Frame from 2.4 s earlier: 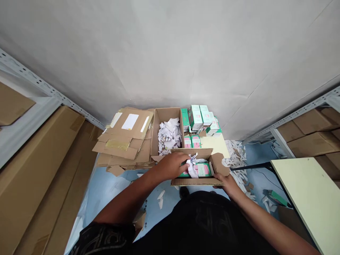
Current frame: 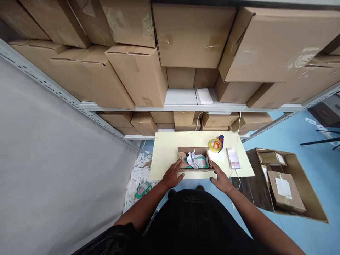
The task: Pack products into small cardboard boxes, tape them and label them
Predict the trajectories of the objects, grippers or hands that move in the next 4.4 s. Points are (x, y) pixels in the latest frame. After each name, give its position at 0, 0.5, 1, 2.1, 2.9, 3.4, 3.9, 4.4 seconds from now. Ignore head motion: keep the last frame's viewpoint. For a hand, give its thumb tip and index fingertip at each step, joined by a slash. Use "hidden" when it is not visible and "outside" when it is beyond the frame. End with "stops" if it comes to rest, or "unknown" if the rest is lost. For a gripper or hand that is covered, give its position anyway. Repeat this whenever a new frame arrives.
small brown cardboard box: (195, 161) (196, 159) (195, 162) (197, 161) (192, 166) (192, 167) stops
blue and orange tape dispenser with yellow roll: (216, 145) (216, 145) (216, 145) hidden (195, 157) (193, 158) (191, 161) (189, 160)
left hand: (183, 175)/(184, 161) (184, 158)/(181, 146) (186, 166)/(189, 162) (191, 157)/(190, 159) (187, 154)/(190, 158) (187, 155)/(190, 157) (173, 159)/(176, 165) (177, 162)/(177, 162)
right hand: (211, 177)/(210, 162) (208, 164)/(207, 161) (207, 166)/(210, 159) unknown

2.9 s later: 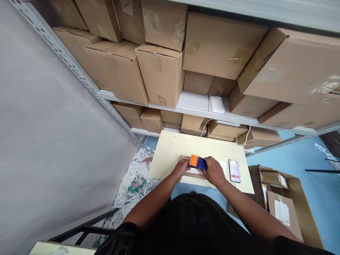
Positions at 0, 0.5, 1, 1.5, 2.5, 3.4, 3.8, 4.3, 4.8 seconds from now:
small brown cardboard box: (193, 171) (193, 171) (189, 170) (190, 170) (197, 167) (198, 166) (195, 167) (192, 164) (185, 160)
blue and orange tape dispenser with yellow roll: (198, 163) (196, 163) (193, 166) (191, 164) (216, 165) (224, 183) (215, 175) (219, 174) (218, 179)
left hand: (190, 158)/(192, 162) (190, 159)/(192, 162) (176, 160)/(177, 166) (178, 164)/(178, 164) (189, 175)/(187, 156) (189, 176)/(187, 156) (184, 175)/(181, 163) (180, 170)/(178, 165) (175, 159)/(170, 158)
right hand: (205, 168)/(203, 161) (203, 169)/(200, 161) (202, 172)/(198, 163) (202, 171)/(197, 162) (227, 173)/(217, 159) (227, 182)/(222, 174) (219, 175)/(219, 174) (205, 172)/(205, 166) (207, 166)/(206, 163)

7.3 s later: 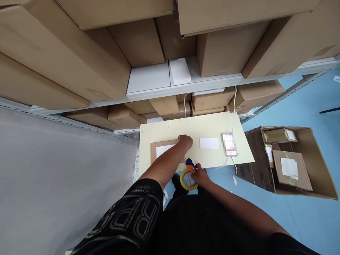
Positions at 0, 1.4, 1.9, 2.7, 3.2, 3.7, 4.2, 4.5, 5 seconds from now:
small brown cardboard box: (164, 151) (173, 143) (174, 145) (172, 146) (167, 148) (172, 150) (171, 146) (169, 146) (169, 144)
blue and orange tape dispenser with yellow roll: (189, 176) (197, 175) (188, 163) (190, 171) (192, 157) (189, 152) (198, 176) (190, 159) (196, 165)
left hand: (191, 150)/(191, 145) (178, 154)/(170, 140) (176, 165)/(170, 148) (180, 165)/(172, 148) (170, 160)/(166, 144) (174, 171)/(172, 151) (179, 162)/(171, 146) (176, 167)/(172, 149) (175, 155)/(167, 140)
right hand: (194, 176)/(195, 169) (201, 174)/(201, 168) (193, 163)/(192, 157) (194, 172)/(195, 165) (198, 160)/(198, 154) (191, 154)/(192, 148) (200, 175)/(199, 168) (192, 160)/(192, 154) (199, 166)/(198, 160)

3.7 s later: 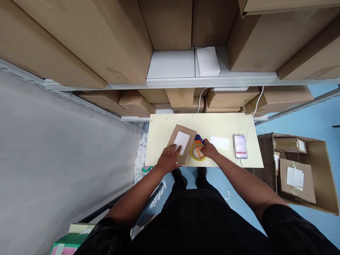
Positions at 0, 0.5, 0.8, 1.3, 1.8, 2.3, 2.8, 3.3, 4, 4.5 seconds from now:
blue and orange tape dispenser with yellow roll: (198, 149) (204, 173) (198, 155) (203, 163) (197, 145) (202, 163) (205, 176) (215, 177) (208, 118) (173, 67)
left hand: (182, 165)/(182, 145) (188, 157)/(182, 140) (184, 161)/(183, 143) (184, 150)/(178, 134) (180, 164)/(183, 144) (181, 163)/(183, 143) (193, 154)/(185, 142) (186, 147)/(194, 134) (165, 177)/(168, 167) (150, 191)/(153, 179)
right hand: (200, 151)/(201, 145) (207, 173)/(206, 165) (200, 157)/(201, 151) (206, 164)/(207, 158) (201, 147)/(201, 141) (205, 165)/(197, 160) (208, 173)/(202, 163) (222, 177)/(217, 164) (215, 118)/(215, 106) (176, 68)/(182, 65)

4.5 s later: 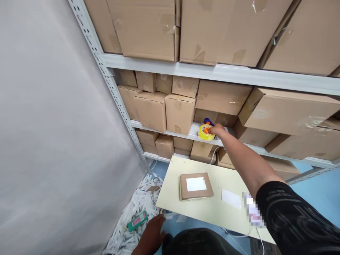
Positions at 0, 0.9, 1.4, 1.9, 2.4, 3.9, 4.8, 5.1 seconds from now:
small brown cardboard box: (196, 186) (196, 186) (197, 184) (200, 184) (200, 176) stops
left hand: (162, 235)/(167, 220) (173, 207)/(173, 200) (185, 183)/(184, 183) (186, 185)/(185, 182) (187, 183)/(186, 178) (232, 198)/(236, 192) (233, 196)/(235, 188) (232, 197)/(233, 193)
right hand: (209, 131)/(212, 131) (219, 143)/(219, 142) (214, 192)/(210, 195) (220, 191)/(215, 189) (215, 199)/(215, 197) (255, 219)/(249, 218) (253, 215)/(248, 215) (252, 218)/(247, 218)

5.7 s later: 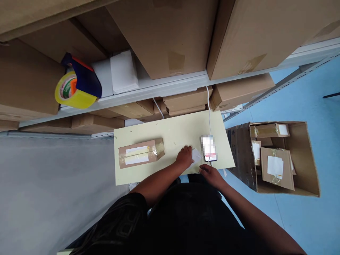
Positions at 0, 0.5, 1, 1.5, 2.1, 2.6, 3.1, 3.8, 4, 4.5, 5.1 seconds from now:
white shipping label: (195, 155) (196, 147) (196, 123) (195, 123) (194, 123) (186, 120) (174, 128) (173, 128) (172, 131) (167, 133) (145, 170)
white label sheet: hidden hidden hidden hidden hidden (192, 125) (193, 123) (194, 123) (194, 123) (194, 125) (177, 143)
left hand: (193, 162)/(191, 149) (190, 147)/(191, 145) (193, 126)/(193, 120) (191, 129)/(192, 130) (193, 128)/(192, 129) (184, 123)/(185, 122) (174, 122)/(170, 120) (171, 124)/(171, 125) (168, 129)/(167, 129) (161, 133)/(160, 134) (134, 161)/(137, 164)
right hand: (201, 170)/(199, 168) (203, 169)/(201, 166) (204, 167)/(202, 165) (199, 164)/(197, 162) (195, 161)/(192, 160) (190, 136)/(188, 129) (188, 130)/(188, 122) (184, 130)/(182, 121) (184, 130)/(183, 121) (185, 130)/(183, 121) (162, 160)/(151, 151)

